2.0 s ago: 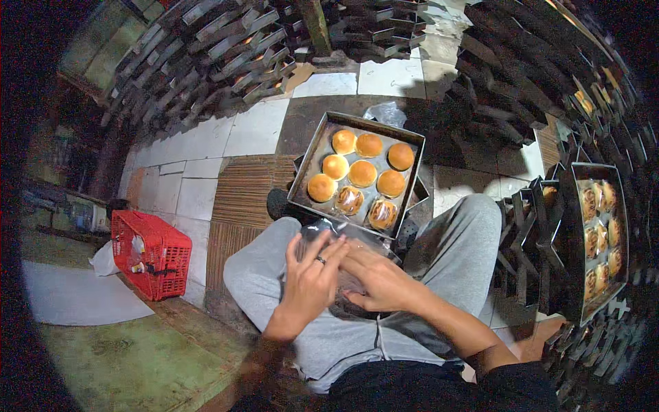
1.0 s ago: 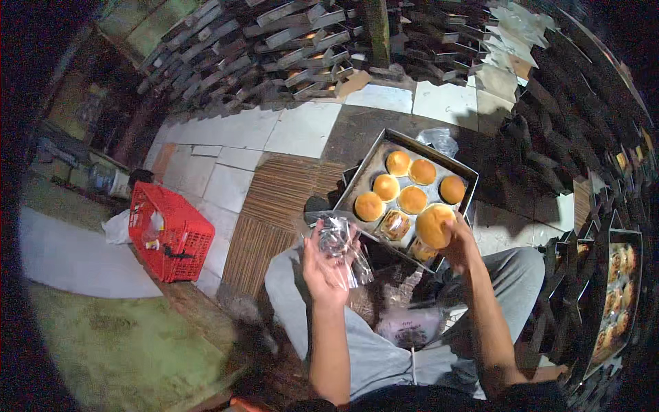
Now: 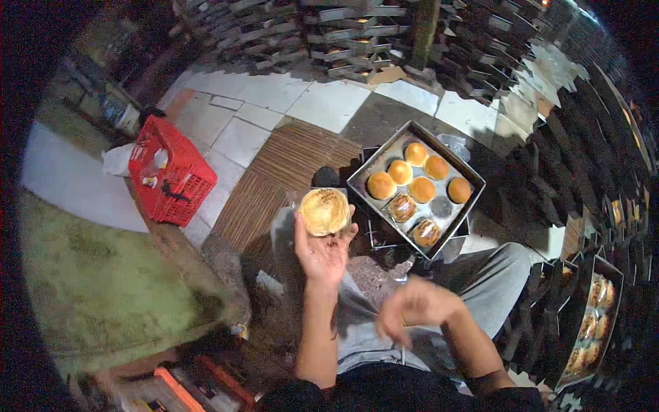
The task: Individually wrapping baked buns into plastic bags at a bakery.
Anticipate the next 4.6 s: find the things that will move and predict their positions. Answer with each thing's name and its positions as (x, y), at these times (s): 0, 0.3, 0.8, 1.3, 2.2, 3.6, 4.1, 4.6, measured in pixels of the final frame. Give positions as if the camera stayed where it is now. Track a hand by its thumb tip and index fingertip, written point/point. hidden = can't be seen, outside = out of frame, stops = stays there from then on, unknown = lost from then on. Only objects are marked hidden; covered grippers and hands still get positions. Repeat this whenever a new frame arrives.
round golden bun: (324, 211) (324, 264) (331, 268) (300, 272) (447, 208) stops
clear printed plastic bag: (324, 211) (324, 264) (330, 269) (300, 272) (447, 208) stops
clear printed plastic bag: hidden hidden hidden hidden (384, 278) (386, 275) (411, 223) (317, 202)
left hand: (294, 215)/(323, 196) (301, 275)/(302, 269) (298, 266)/(295, 267) (280, 287)/(282, 295) (378, 267)/(377, 265) (366, 270)/(388, 256) (417, 256)/(413, 218) (292, 189)/(308, 184)
right hand: (390, 327)/(378, 324) (350, 259)/(351, 253) (365, 249)/(365, 250) (330, 260)/(330, 270) (404, 293)/(401, 273) (403, 287)/(404, 271) (386, 288)/(408, 227) (420, 198)/(428, 196)

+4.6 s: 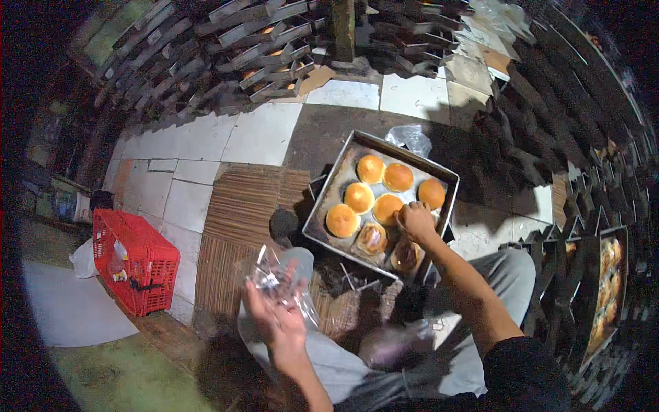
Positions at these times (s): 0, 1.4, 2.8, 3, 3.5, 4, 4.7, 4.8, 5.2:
round golden bun: (388, 209) (322, 306) (290, 353) (298, 354) (404, 210) (396, 209) stops
clear printed plastic bag: (278, 285) (322, 302) (291, 351) (298, 352) (404, 210) (396, 209) stops
clear printed plastic bag: hidden hidden hidden hidden hidden (400, 353) (382, 299) (344, 284) (254, 287)
left hand: (245, 284)/(262, 264) (298, 300)/(321, 278) (267, 365)/(264, 371) (282, 371)/(283, 368) (401, 356)/(398, 348) (398, 371)/(390, 363) (376, 320)/(364, 293) (320, 286)/(321, 269) (238, 301)/(241, 276)
right hand: (396, 213)/(404, 207) (345, 352)/(335, 332) (311, 309)/(318, 313) (320, 327)/(322, 336) (402, 214)/(410, 217) (415, 373)/(412, 363) (375, 353)/(378, 300) (343, 352)/(339, 302) (408, 201)/(418, 195)

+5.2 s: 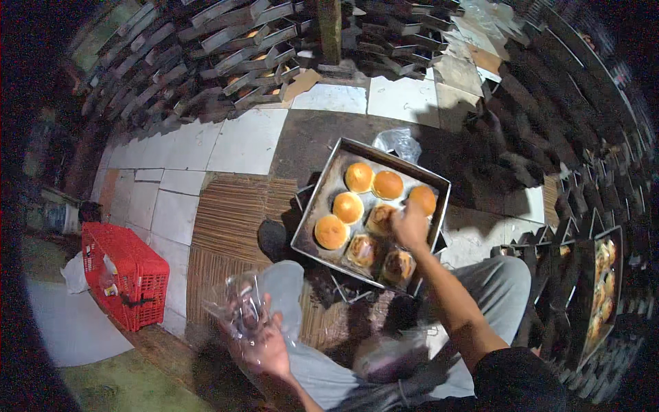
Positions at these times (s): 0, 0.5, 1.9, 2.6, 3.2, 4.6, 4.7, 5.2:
round golden bun: (421, 200) (434, 225) (266, 372) (315, 383) (290, 361) (429, 195) stops
clear printed plastic bag: (245, 307) (294, 286) (266, 337) (321, 360) (295, 348) (429, 195) stops
left hand: (230, 322)/(231, 296) (255, 310)/(280, 283) (248, 385)/(264, 350) (280, 400)/(281, 400) (272, 389)/(269, 393) (389, 380)/(385, 375) (387, 387)/(383, 382) (393, 372)/(386, 356)
right hand: (400, 209)/(410, 202) (443, 222)/(431, 215) (365, 406)/(356, 405) (340, 379)/(343, 376) (319, 355)/(324, 354) (416, 330)/(415, 321) (400, 383)/(401, 372) (415, 374)/(417, 368)

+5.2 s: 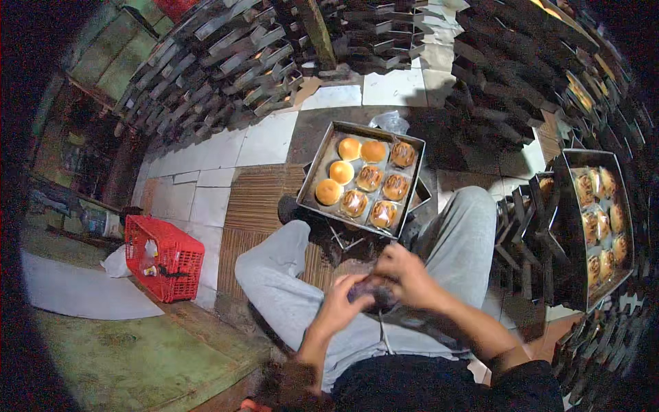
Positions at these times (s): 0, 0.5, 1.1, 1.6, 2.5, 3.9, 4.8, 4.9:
round golden bun: (328, 192) (328, 192) (338, 196) (353, 221) (299, 227) (280, 276) (329, 195) (329, 195)
clear printed plastic bag: (367, 285) (352, 226) (265, 236) (284, 238) (311, 223) (285, 275) (329, 195) (329, 195)
left hand: (365, 293)/(356, 273) (350, 260)/(346, 230) (235, 224)/(245, 215) (246, 234)/(261, 222) (276, 240)/(296, 218) (245, 290)/(245, 299) (372, 308)/(369, 302) (373, 311)/(369, 307)
right hand: (376, 284)/(377, 277) (351, 276)/(331, 238) (331, 198)/(327, 187) (361, 224)/(349, 212) (304, 274)/(299, 264) (289, 249)/(294, 257) (350, 232)/(350, 226) (372, 283)/(370, 274)

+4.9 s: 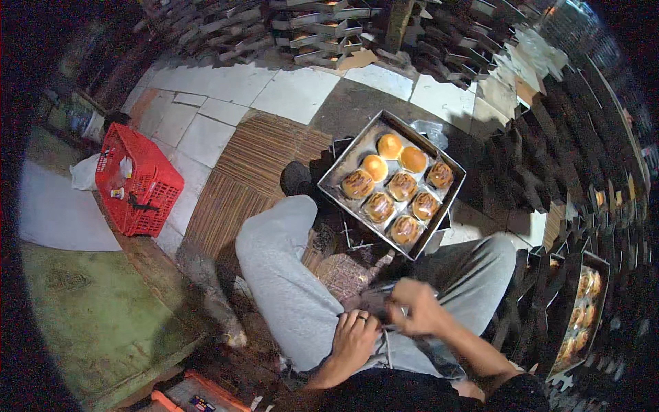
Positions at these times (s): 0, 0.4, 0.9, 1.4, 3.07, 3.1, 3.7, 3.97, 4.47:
round golden bun: (374, 168) (374, 168) (374, 168) (374, 168) (302, 221) (304, 233) (314, 271) (325, 277) (306, 262)
clear printed plastic bag: hidden (378, 301) (380, 284) (288, 210) (304, 227) (307, 241) (314, 270) (320, 270) (306, 262)
left hand: (376, 328)/(373, 323) (374, 328)/(373, 314) (380, 280)/(383, 270) (286, 200)/(290, 196) (267, 240)/(302, 219) (269, 253)/(305, 231) (276, 293)/(272, 291) (264, 272)/(260, 275) (308, 293)/(292, 274)
right hand: (390, 304)/(391, 295) (392, 326)/(394, 318) (411, 320)/(409, 287) (324, 257)/(318, 221) (352, 316)/(344, 305) (350, 302)/(344, 290) (340, 267)/(343, 262) (326, 236)/(329, 239) (323, 246)/(317, 256)

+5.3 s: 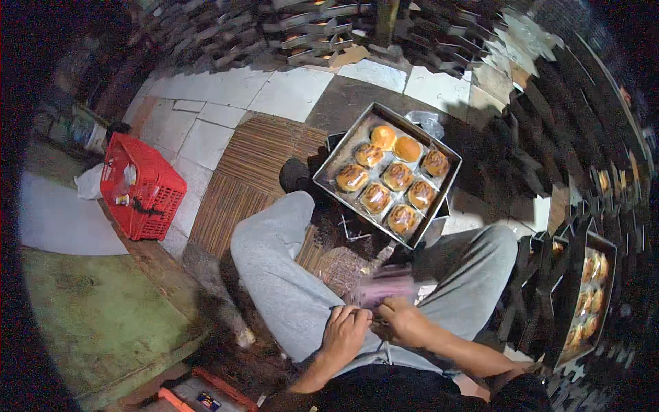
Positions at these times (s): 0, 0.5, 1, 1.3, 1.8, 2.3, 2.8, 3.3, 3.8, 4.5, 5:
round golden bun: (408, 149) (408, 149) (408, 149) (408, 149) (410, 156) (351, 260) (315, 224) (285, 280) (280, 301) (274, 277) (402, 189)
clear printed plastic bag: (377, 297) (380, 284) (363, 197) (264, 186) (265, 223) (286, 213) (320, 219) (288, 269) (291, 292) (277, 274) (402, 191)
left hand: (370, 323)/(365, 317) (371, 271)/(372, 262) (363, 257)/(382, 225) (283, 185)/(292, 179) (240, 208)/(257, 192) (260, 208)/(279, 190) (292, 225)/(319, 204) (263, 280)/(284, 273) (258, 294)/(254, 288) (257, 288)/(256, 293) (378, 306)/(375, 294)
right hand: (378, 326)/(381, 315) (403, 305)/(398, 281) (362, 271)/(362, 214) (307, 242)/(305, 199) (408, 148)/(411, 153) (359, 281)/(355, 239) (330, 285)/(325, 273) (316, 270)/(315, 262) (310, 300)/(315, 291) (303, 251)/(305, 268) (398, 182)/(393, 186)

